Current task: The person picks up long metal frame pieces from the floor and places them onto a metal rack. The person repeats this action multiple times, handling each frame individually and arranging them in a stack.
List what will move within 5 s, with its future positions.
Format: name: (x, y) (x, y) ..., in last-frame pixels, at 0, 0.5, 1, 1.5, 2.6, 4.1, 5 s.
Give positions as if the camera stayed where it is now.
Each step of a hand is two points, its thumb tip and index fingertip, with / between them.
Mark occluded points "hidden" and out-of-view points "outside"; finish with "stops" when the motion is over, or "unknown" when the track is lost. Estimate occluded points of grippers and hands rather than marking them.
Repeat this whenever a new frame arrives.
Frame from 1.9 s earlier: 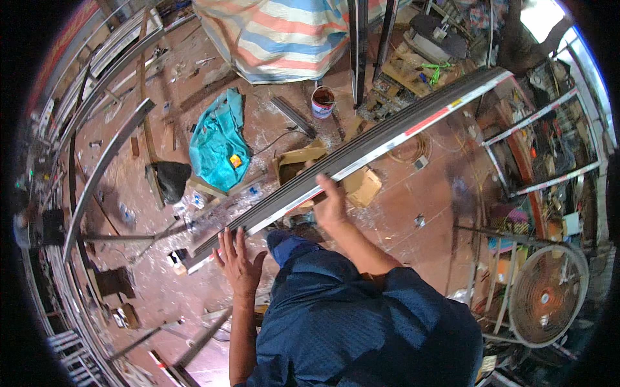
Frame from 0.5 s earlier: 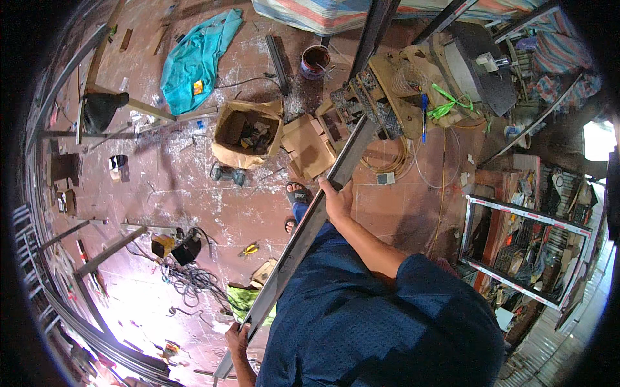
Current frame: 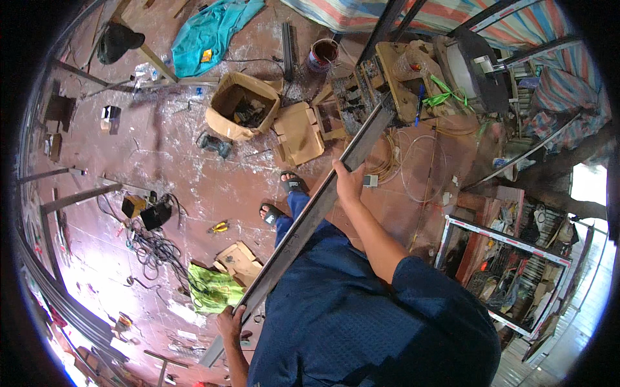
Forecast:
long dark metal profile with white label strip: (305, 224) (311, 224) (309, 225) (303, 229) (310, 211) (304, 222) (290, 231)
left hand: (243, 307)/(233, 315) (251, 306)/(240, 316) (256, 300)/(245, 310) (258, 285)/(246, 291) (256, 281)/(246, 287) (260, 277)/(250, 284) (253, 282)/(242, 289)
right hand: (334, 160)/(357, 158) (339, 157)/(357, 153) (343, 148)/(361, 143) (353, 135)/(358, 136) (351, 131)/(367, 138) (354, 130)/(362, 137) (339, 139)/(350, 144)

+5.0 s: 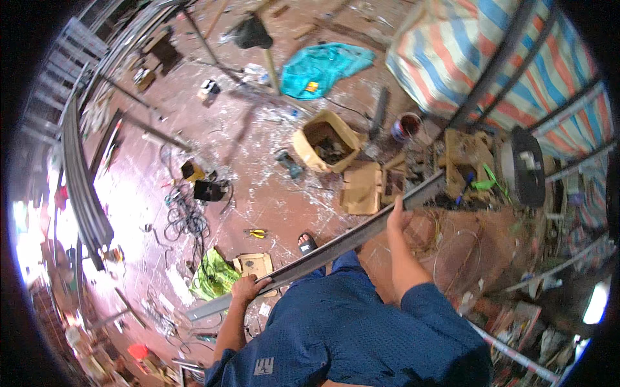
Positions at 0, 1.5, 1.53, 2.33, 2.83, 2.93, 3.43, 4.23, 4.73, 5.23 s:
long dark metal profile with white label strip: (325, 254) (177, 95) (176, 86) (210, 4) outside outside outside outside outside outside
left hand: (269, 281)/(254, 284) (159, 108)/(149, 100) (156, 102)/(147, 92) (159, 70)/(156, 67) (176, 41)/(174, 42) (182, 29)/(183, 32) outside/(216, 3) outside outside outside
right hand: (396, 196)/(403, 205) (220, 89)/(220, 78) (215, 80)/(215, 70) (221, 4)/outside outside outside outside outside outside outside

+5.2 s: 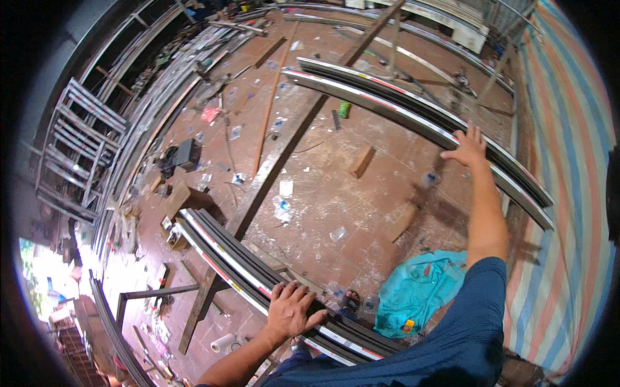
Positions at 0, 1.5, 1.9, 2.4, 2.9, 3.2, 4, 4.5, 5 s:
long dark metal profile with white label strip: (271, 310) (347, 339) (348, 332) (346, 329) (317, 302) (329, 298) outside stops
long dark metal profile with white label strip: (283, 290) (363, 325) (364, 319) (364, 316) (325, 292) (327, 287) outside stops
long dark metal profile with white label strip: (426, 131) (417, 339) outside stops
long dark metal profile with white label strip: (433, 112) (424, 287) (421, 271) (424, 271) (423, 273) (491, 286) outside outside outside
left hand: (326, 312)/(313, 293) (314, 292)/(305, 281) (311, 287)/(302, 278) (315, 287)/(307, 278) (329, 296)/(318, 284) (332, 305)/(323, 291) outside outside outside
right hand: (444, 156)/(455, 133) (368, 281)/(381, 277) (371, 261)/(387, 238) (375, 262)/(394, 242) (476, 339)/(508, 330) outside outside outside outside

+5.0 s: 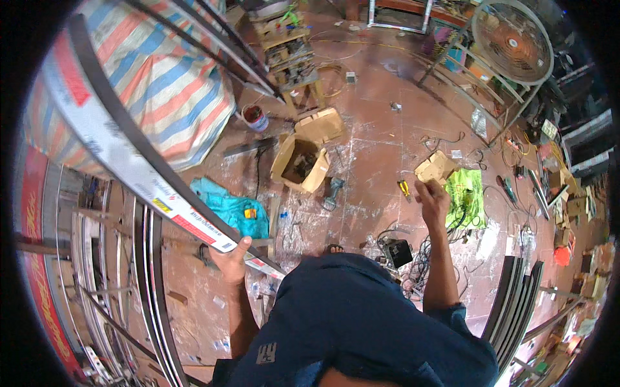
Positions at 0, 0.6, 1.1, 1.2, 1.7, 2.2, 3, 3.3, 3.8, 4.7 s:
long dark metal profile with white label strip: (199, 223) (317, 136) (353, 83) (353, 80) (369, 90) (396, 98) (380, 85) (379, 86) (383, 80) (376, 81)
left hand: (250, 237)/(230, 227) (331, 174)/(312, 165) (351, 127)/(331, 114) (354, 122)/(332, 116) (401, 143)/(403, 167) (460, 136)/(469, 145) (444, 119)/(454, 128) (436, 118)/(443, 131) (434, 111)/(443, 122) (435, 114)/(443, 124)
right hand: (420, 184)/(420, 188) (418, 139)/(418, 135) (355, 60)/(357, 65) (355, 58)/(356, 65) (347, 61)/(348, 69) (344, 74)/(347, 86) (332, 63)/(335, 75) (324, 58)/(328, 70) (318, 61)/(325, 65) (320, 64)/(326, 65)

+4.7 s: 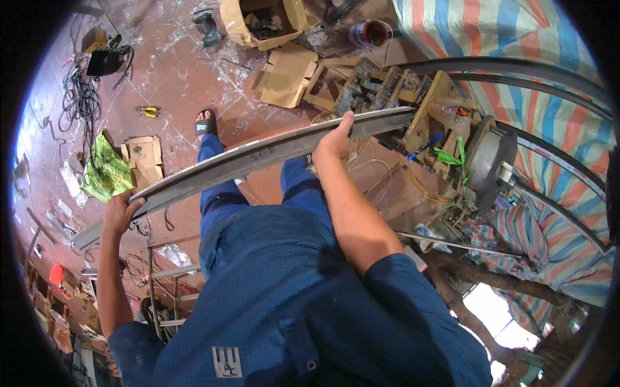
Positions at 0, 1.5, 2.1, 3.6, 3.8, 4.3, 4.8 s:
long dark metal profile with white label strip: (247, 160) (228, 164) (186, 120) (219, 175) (217, 178) (216, 183) (217, 178)
left hand: (143, 200)/(131, 201) (147, 198)/(133, 201) (115, 166)/(109, 167) (84, 242)/(94, 226) (84, 243)/(95, 227) (86, 247)/(97, 228) (97, 235)/(105, 218)
right hand: (349, 114)/(343, 128) (351, 111)/(343, 123) (229, 103)/(230, 88) (320, 122)/(330, 133) (319, 125)/(324, 133) (323, 129)/(334, 134) (351, 120)/(348, 123)

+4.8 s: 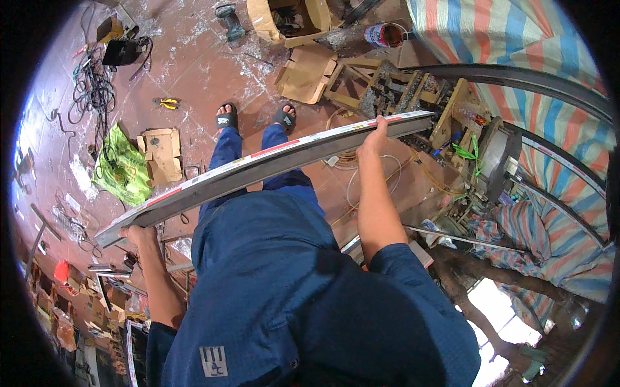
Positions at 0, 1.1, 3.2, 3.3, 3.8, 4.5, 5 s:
long dark metal profile with white label strip: (257, 166) (252, 168) (236, 158) (232, 158) (165, 180) (41, 169) (38, 159)
left hand: (119, 228)/(127, 210) (126, 227)/(129, 223) (134, 207)/(144, 192) (139, 201)/(150, 186) (133, 250)/(121, 213) unknown
right hand: (380, 116)/(375, 119) (376, 112)/(365, 112) (376, 104)/(377, 122) (365, 103)/(366, 118) (291, 66)/(273, 70) outside outside

